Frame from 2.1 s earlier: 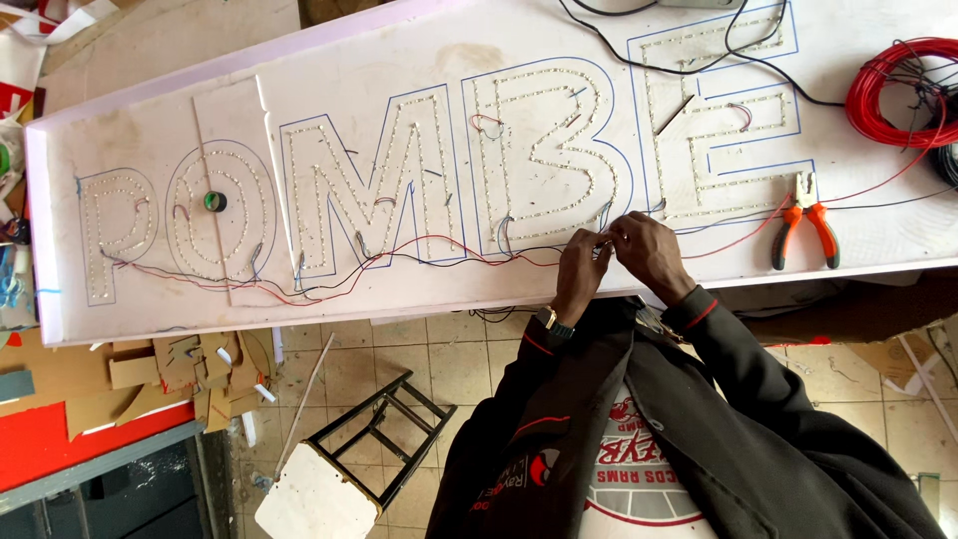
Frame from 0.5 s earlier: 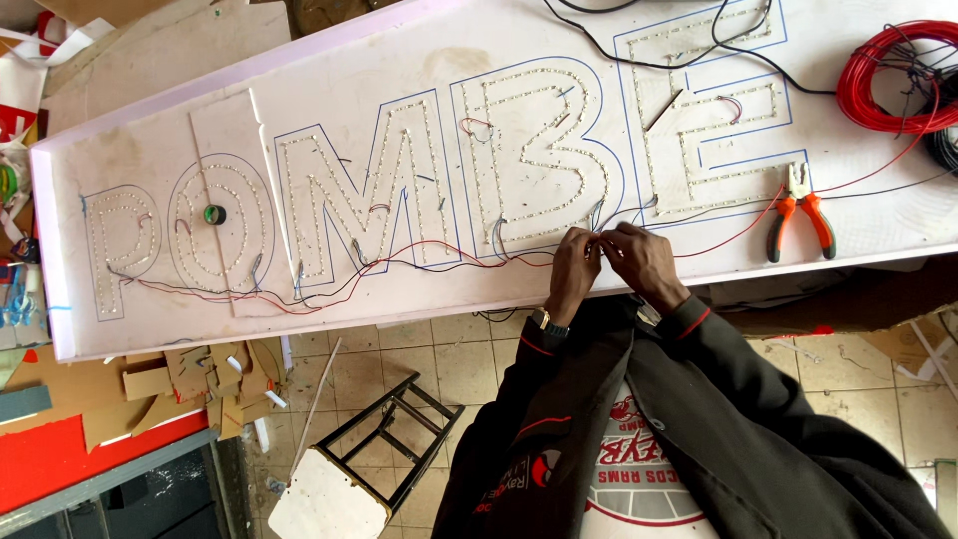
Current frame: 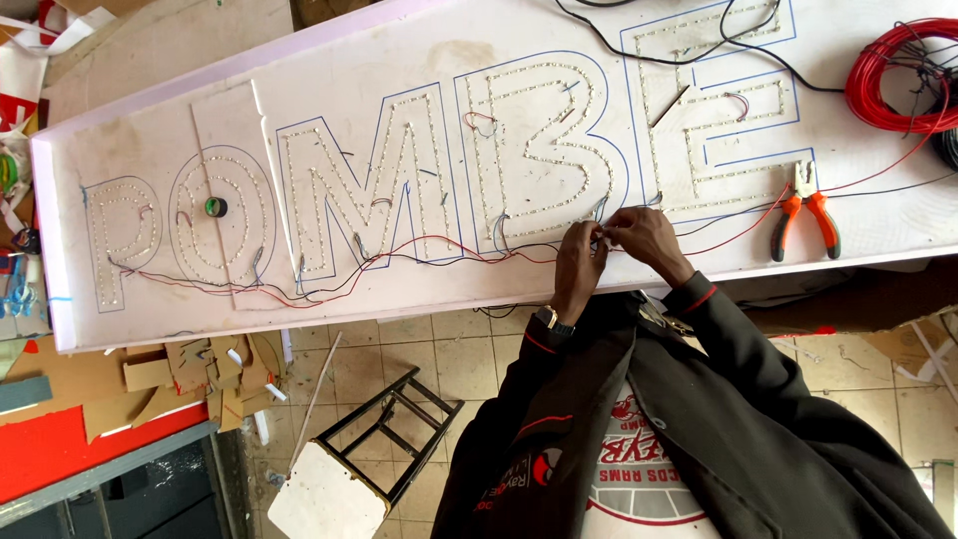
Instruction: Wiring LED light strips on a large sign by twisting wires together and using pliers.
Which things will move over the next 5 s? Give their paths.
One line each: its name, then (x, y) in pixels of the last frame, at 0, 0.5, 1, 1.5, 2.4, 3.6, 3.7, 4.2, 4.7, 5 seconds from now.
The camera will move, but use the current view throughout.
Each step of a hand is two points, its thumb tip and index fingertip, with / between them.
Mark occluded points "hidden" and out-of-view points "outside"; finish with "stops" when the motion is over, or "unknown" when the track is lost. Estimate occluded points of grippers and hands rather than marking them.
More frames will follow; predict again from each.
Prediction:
left hand: (602, 240)/(600, 232) (605, 239)/(605, 236) (605, 241)/(603, 232) (604, 242)/(611, 235) (604, 240)/(607, 234) (613, 241)/(615, 238) (614, 241)/(617, 239) (616, 237)/(618, 239) (618, 235)/(621, 238) (665, 229)/(665, 211)
right hand: (605, 231)/(606, 232) (618, 236)/(614, 228) (606, 237)/(607, 235) (610, 234)/(614, 239) (611, 237)/(615, 239) (615, 219)/(631, 230) (618, 219)/(632, 229) (649, 228)/(650, 223) (802, 230)/(853, 211) (816, 225)/(836, 214)

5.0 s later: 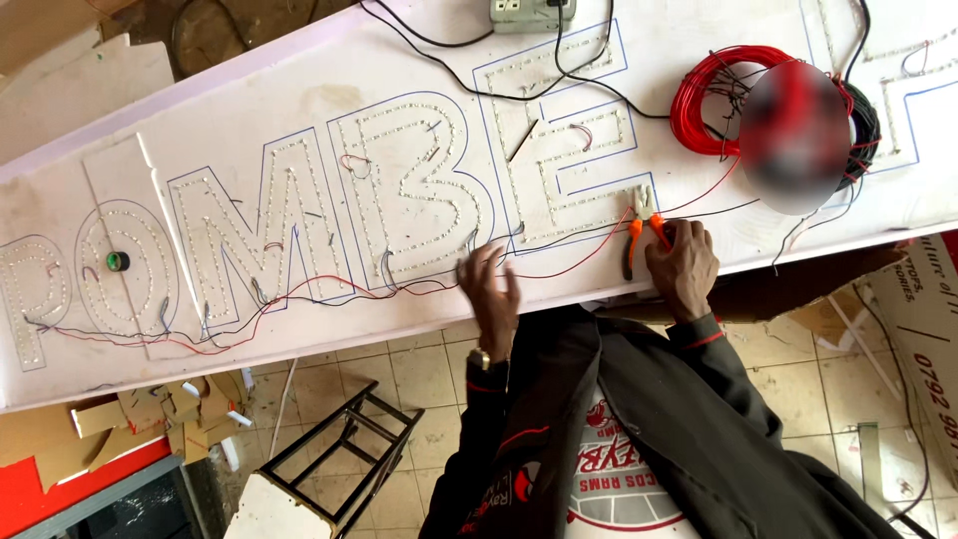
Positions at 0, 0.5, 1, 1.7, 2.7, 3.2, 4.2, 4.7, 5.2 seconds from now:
orange-handled pliers: (647, 228) (659, 231) (697, 233) (684, 219) (752, 210) (765, 215) (761, 237) (754, 245) (771, 241)
coil of black wire: (823, 141) (823, 141) (823, 141) (823, 141) (823, 141) (823, 141) (812, 165) outside outside
left hand: (508, 265)/(504, 249) (625, 256)/(624, 235) (636, 264)/(640, 253) (649, 254)/(645, 258) (704, 237)/(693, 260) (818, 212)/(769, 234) (792, 226)/(771, 239) (783, 228)/(769, 242) (799, 226)/(776, 243)
right hand: (652, 247)/(668, 235) (665, 246)/(672, 247) (704, 242)/(705, 239) (699, 233)/(706, 228) (773, 218)/(778, 206) (779, 229)/(775, 211) (824, 135)/(845, 99) outside outside

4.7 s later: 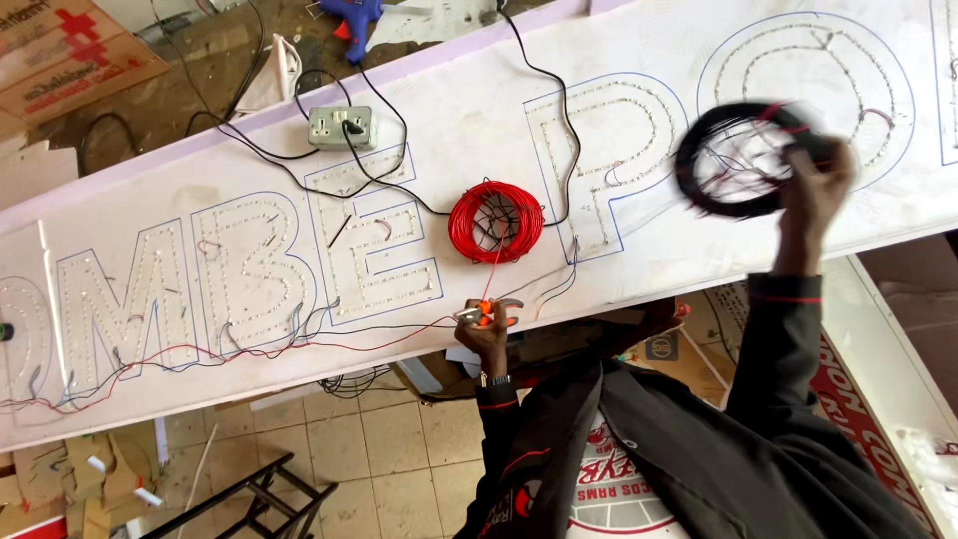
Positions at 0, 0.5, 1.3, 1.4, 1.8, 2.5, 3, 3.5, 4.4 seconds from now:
orange-handled pliers: (484, 313) (488, 311) (485, 311) (485, 308) (477, 309) (603, 261) (574, 253) (587, 258) (572, 277)
coil of red wire: (495, 222) (495, 222) (529, 232) (563, 217) (640, 210) (654, 216) (634, 218) (675, 207) (667, 197)
coil of black wire: (745, 159) (902, 138) (890, 146) stops
left hand: (497, 299)/(493, 311) (502, 298)/(495, 311) (506, 303)/(499, 311) (507, 302)/(500, 310) (510, 295)/(504, 303) (646, 268)/(629, 219) (615, 262)/(590, 232) (639, 247)/(639, 220) (656, 237)/(660, 213)
right hand: (790, 148)/(808, 148) (899, 173)/(956, 148) (549, 252)/(543, 237) (573, 235)/(570, 227) (672, 208)/(665, 204) (673, 251)/(667, 243) (622, 264)/(627, 246) (735, 215)/(721, 218) (668, 232)/(659, 233)

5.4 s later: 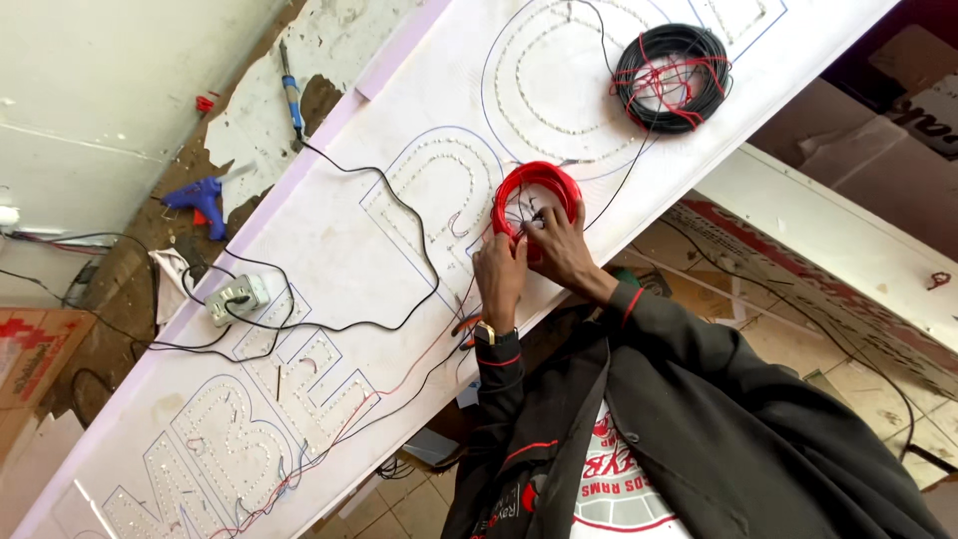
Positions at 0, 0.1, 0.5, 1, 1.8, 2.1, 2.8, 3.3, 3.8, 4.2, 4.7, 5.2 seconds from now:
coil of red wire: (537, 207) (538, 203) (630, 97) (637, 83) (653, 86) (686, 64) outside (723, 0) outside outside outside outside
left hand: (523, 239)/(514, 246) (520, 233)/(520, 238) (472, 252)/(477, 265) (604, 192)/(585, 172) (644, 149)/(652, 131) (653, 163)/(664, 135) (717, 72)/(703, 96) (727, 44)/(719, 73) (713, 32)/(712, 41) outside/(731, 30) (692, 59)/(684, 91) (680, 57)/(666, 44)
right hand: (533, 262)/(528, 224) (544, 258)/(529, 223) (651, 150)/(623, 127) (690, 121)/(677, 87) (678, 111)/(661, 80) (711, 82)/(705, 63) (722, 95)/(719, 34) (751, 31)/(746, 20) (787, 12)/(743, 16) outside outside outside

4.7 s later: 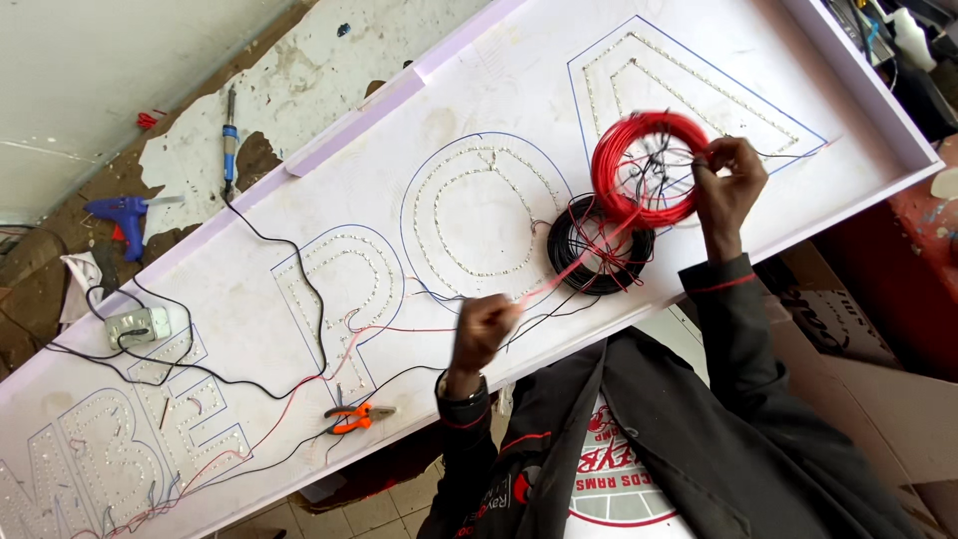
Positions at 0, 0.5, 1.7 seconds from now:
left hand: (523, 304)/(512, 329) (542, 270)/(537, 249) (599, 247)/(609, 226)
right hand: (698, 161)/(698, 151) (693, 177)/(731, 169) (744, 163)/(759, 160)

